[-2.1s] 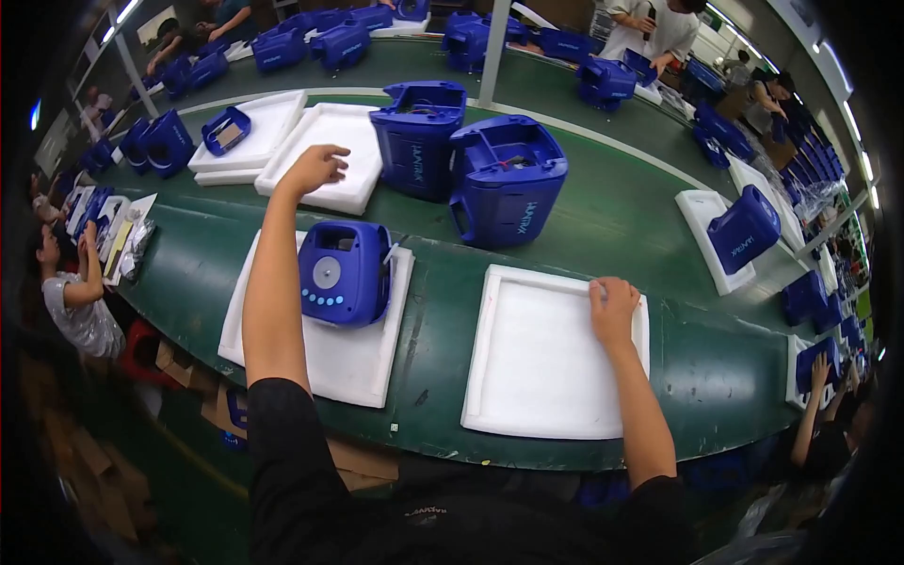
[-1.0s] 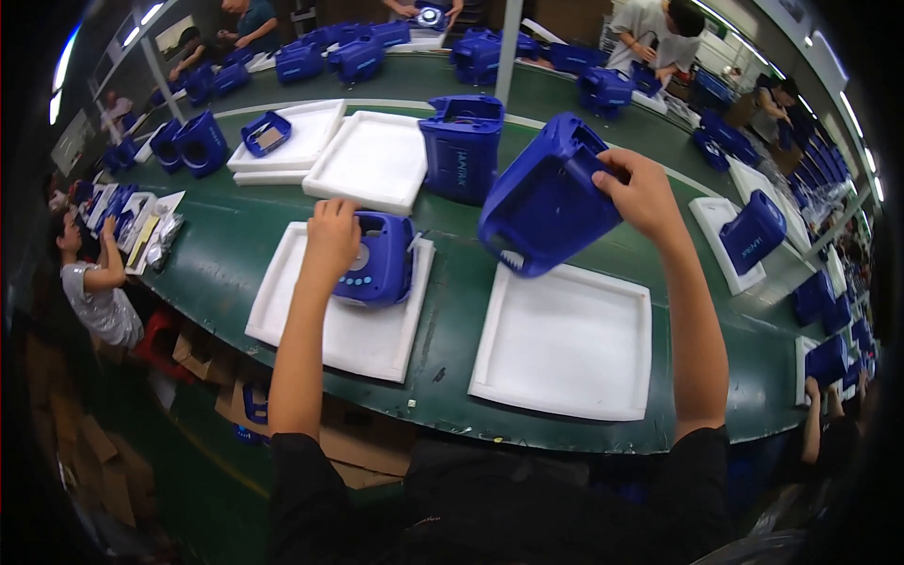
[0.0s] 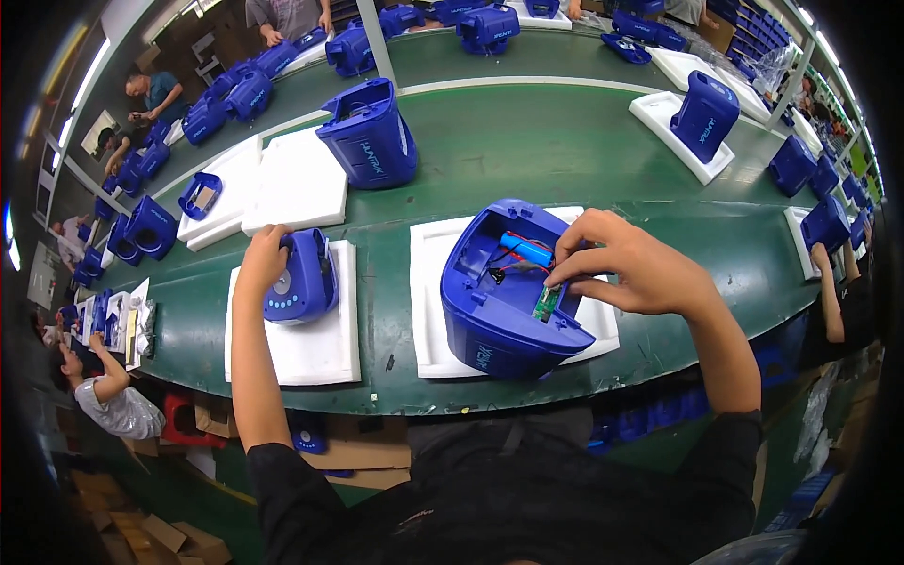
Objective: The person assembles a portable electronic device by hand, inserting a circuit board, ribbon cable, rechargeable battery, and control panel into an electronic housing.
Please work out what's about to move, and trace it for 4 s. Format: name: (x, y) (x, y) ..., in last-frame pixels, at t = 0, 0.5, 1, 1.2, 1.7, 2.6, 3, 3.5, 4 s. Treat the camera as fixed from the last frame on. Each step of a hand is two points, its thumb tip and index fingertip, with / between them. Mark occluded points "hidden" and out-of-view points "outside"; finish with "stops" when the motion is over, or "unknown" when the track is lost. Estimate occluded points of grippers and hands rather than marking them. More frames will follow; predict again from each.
blue speaker housing: (511, 291) (535, 282) (492, 273) (485, 273) (488, 262) stops
blue control panel cover with buttons: (294, 275) (299, 276) (277, 291) (277, 337) (398, 486) (414, 459) (438, 452) (468, 428) (487, 428)
left hand: (282, 249)/(289, 230) (289, 248)/(297, 229) (256, 274)/(261, 254) (240, 348)/(236, 325) (362, 490)/(363, 473) (385, 456)/(380, 437) (412, 454)/(412, 427) (439, 435)/(435, 401) (453, 429)/(450, 395)
right hand: (578, 293)/(559, 288) (536, 251)/(551, 238) (476, 256)/(499, 252) (469, 250)/(491, 244) (399, 450)/(407, 452) (445, 389)/(432, 392) (466, 389)/(448, 379) (520, 399)/(504, 378) (514, 409)/(498, 390)

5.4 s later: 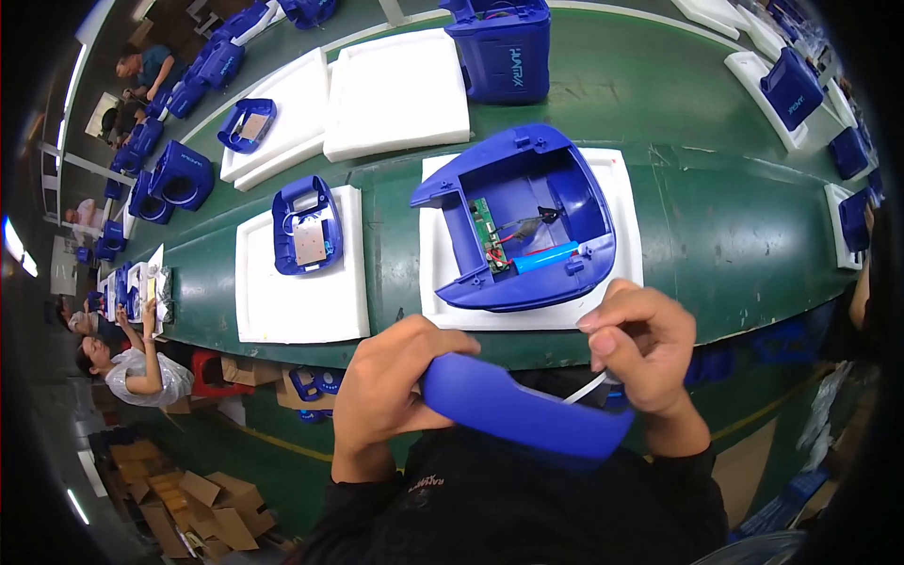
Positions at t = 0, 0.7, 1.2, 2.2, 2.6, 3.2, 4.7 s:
blue control panel cover with buttons: (523, 410) (547, 315) (535, 317) (535, 301) (534, 296) (532, 287) (528, 275)
left hand: (483, 399)/(471, 344) (504, 334)/(475, 268) (496, 321)/(465, 267) (493, 314)/(464, 264) (492, 312)/(463, 262) (484, 310)/(463, 258) (484, 298)/(463, 248)
right hand: (590, 337)/(587, 323) (516, 218)/(525, 222) (511, 230)/(520, 242) (516, 215)/(522, 226) (515, 213)/(521, 224) (511, 213)/(516, 220) (505, 215)/(520, 221)

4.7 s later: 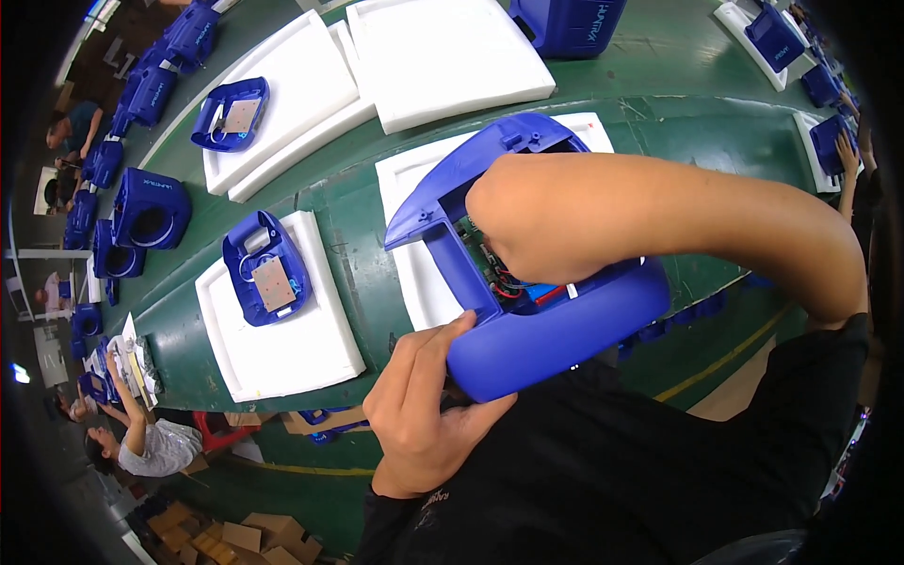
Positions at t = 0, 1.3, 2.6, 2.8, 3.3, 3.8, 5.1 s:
blue speaker housing: (480, 226) (527, 312) (482, 224) (491, 233) (586, 91) (514, 6) (518, 7)
blue control panel cover with buttons: (559, 336) (504, 235) (378, 283) (445, 254) (678, 44) outside outside
blue speaker housing: (568, 25) (568, 25) (568, 25) (568, 25) (568, 25) (568, 25) (686, 32)
left hand: (501, 367)/(463, 314) (397, 220)/(372, 217) (330, 293)/(316, 247) (376, 279)/(353, 248) (448, 118)/(445, 101) (480, 118)/(465, 92) (453, 129)/(447, 131)
right hand: (518, 247)/(538, 248) (578, 185)/(548, 125) (486, 320)/(462, 225) (528, 274)/(505, 194) (704, 104)/(661, 68) outside (704, 47)/(730, 24)

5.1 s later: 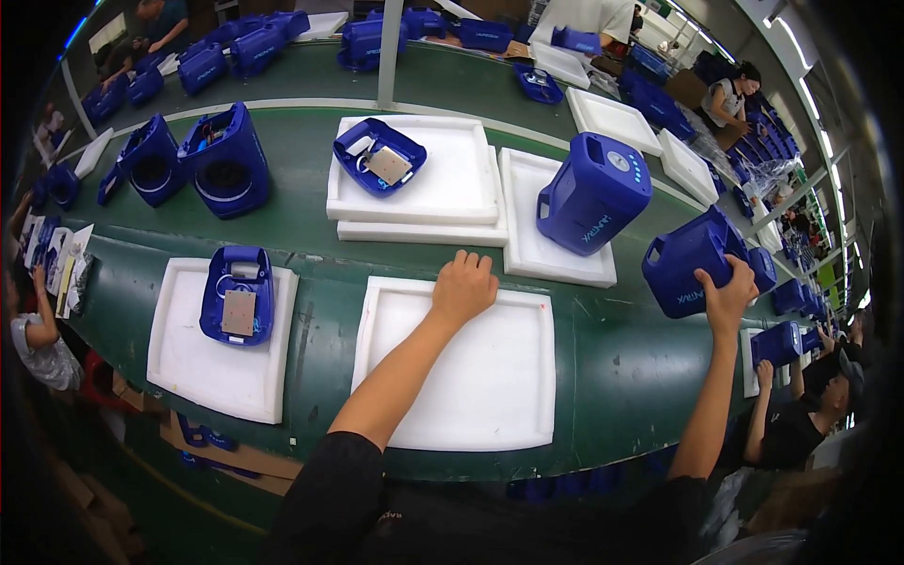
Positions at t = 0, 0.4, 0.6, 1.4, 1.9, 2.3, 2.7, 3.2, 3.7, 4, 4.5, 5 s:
blue speaker housing: (695, 263) (646, 335) (533, 358) (438, 356) (407, 381) (422, 373) (416, 376) (362, 331) stops
blue control panel cover with buttons: (379, 157) (379, 157) (386, 152) (375, 153) (220, 255) (197, 450) (196, 457) (193, 490) (229, 501) (236, 490) (309, 473) (360, 419)
left hand: (487, 274)/(482, 273) (461, 227)/(465, 227) (389, 175)/(396, 163) (339, 165)/(348, 141) (172, 292)/(162, 252) (228, 387)/(243, 374) (249, 413)/(263, 406) (259, 397)/(254, 411) (228, 411)/(205, 418) (222, 435)/(197, 435) (300, 461)/(281, 436) (337, 437)/(317, 400)
right hand: (701, 271)/(728, 255) (636, 387)/(690, 359) (504, 425)/(542, 395) (425, 437)/(445, 402) (449, 445)/(454, 405) (444, 359)/(426, 301) (439, 358)/(428, 306) (415, 351)/(406, 323) (270, 438)/(259, 450) (264, 438)/(257, 446) (359, 417)/(351, 407) (376, 340)/(383, 340)

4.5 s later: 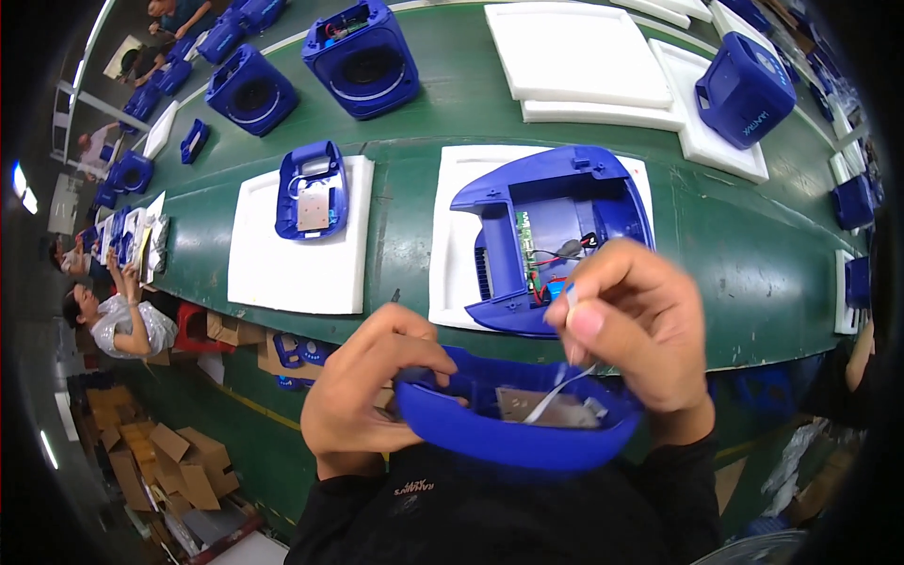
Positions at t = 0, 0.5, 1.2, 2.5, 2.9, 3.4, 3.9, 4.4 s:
blue control panel cover with buttons: (516, 410) (553, 329) (552, 328) (534, 310) (533, 310) (531, 307) (526, 303) (521, 300)
left hand: (457, 386)/(436, 357) (498, 349)/(476, 304) (508, 339)/(483, 297) (492, 316)/(468, 286) (492, 314)/(467, 285) (491, 314)/(465, 283) (488, 310)/(463, 279) (483, 306)/(459, 276)
right hand: (572, 314)/(555, 302) (546, 221)/(549, 222) (542, 235)/(554, 239) (521, 221)/(533, 225) (527, 225)/(534, 231) (521, 223)/(531, 231) (514, 224)/(526, 232) (508, 223)/(520, 232)

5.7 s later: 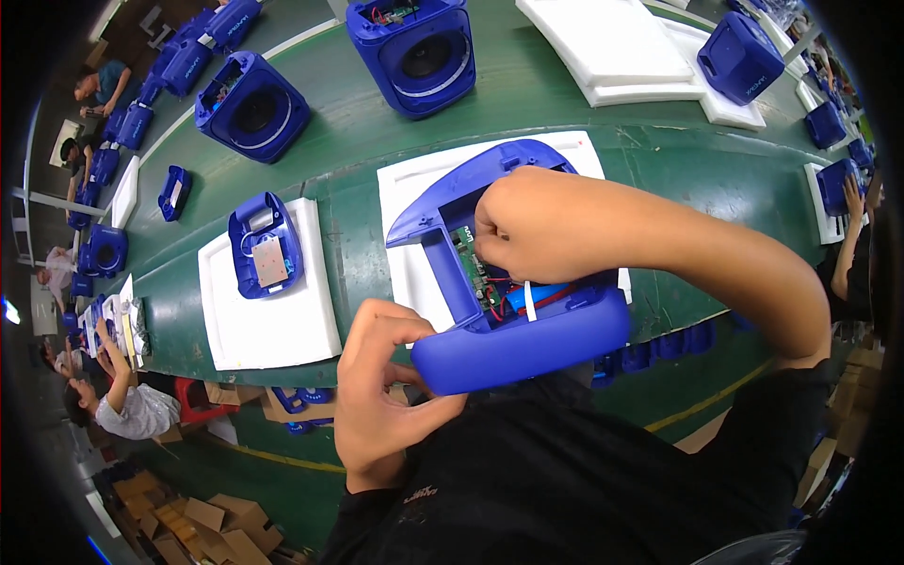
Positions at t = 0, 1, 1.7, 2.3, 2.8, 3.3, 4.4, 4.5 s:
blue speaker housing: (483, 237) hidden hidden (446, 245) (466, 251) (632, 37) (623, 13) (623, 13)
blue control panel cover with buttons: (523, 346) (479, 236) (459, 237) (339, 277) (429, 265) (674, 16) outside outside
blue speaker housing: (412, 52) (412, 52) (412, 52) (412, 52) (412, 52) (412, 52) (336, 35) (354, 42)
left hand: (464, 375)/(438, 338) (394, 222)/(382, 209) (385, 226)/(386, 196) (310, 281)/(307, 238) (368, 281)/(358, 224) (471, 228)/(467, 206) (465, 248)/(465, 222) (458, 260)/(459, 235)
right hand: (494, 244)/(513, 247) (570, 214)/(550, 169) (534, 212)/(521, 176) (409, 354)/(411, 234) (507, 273)/(498, 211) (739, 59)/(714, 41) (445, 28)/(462, 1) (440, 41)/(459, 11)

